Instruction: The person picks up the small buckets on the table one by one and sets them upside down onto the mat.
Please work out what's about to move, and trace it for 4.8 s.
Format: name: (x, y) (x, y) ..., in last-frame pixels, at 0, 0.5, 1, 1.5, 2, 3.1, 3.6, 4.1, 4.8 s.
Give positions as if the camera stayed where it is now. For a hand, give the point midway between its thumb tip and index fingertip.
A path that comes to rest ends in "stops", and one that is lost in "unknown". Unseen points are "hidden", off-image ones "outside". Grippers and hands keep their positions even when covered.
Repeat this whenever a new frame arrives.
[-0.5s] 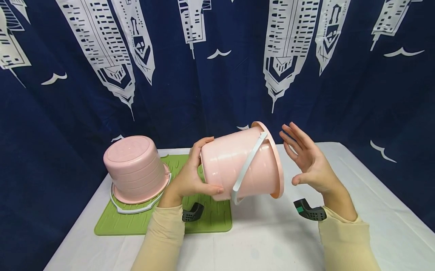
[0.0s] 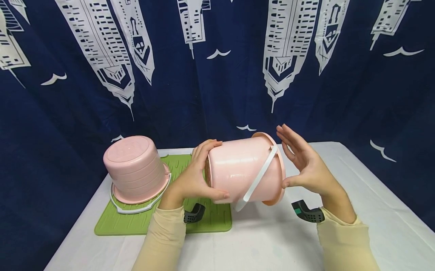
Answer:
pink bucket with white handle: (245, 170) (248, 175) (247, 177) (245, 180) (245, 180) (245, 180) (243, 172) (238, 166) (235, 166)
left hand: (229, 168) (236, 173) (237, 175) (239, 177) (240, 178) (242, 177) (234, 168) (221, 159) (224, 158)
right hand: (286, 156) (275, 161) (260, 168) (254, 177) (250, 179) (247, 181) (256, 169) (258, 165) (261, 164)

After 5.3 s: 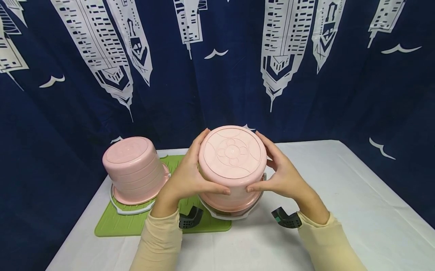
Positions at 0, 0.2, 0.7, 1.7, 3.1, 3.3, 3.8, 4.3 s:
pink bucket with white handle: (232, 166) (229, 167) (217, 166) (202, 168) (197, 170) stops
left hand: (222, 158) (220, 158) (212, 156) (197, 155) (185, 156) (186, 156) (181, 147) (178, 141)
right hand: (257, 160) (254, 160) (250, 162) stops

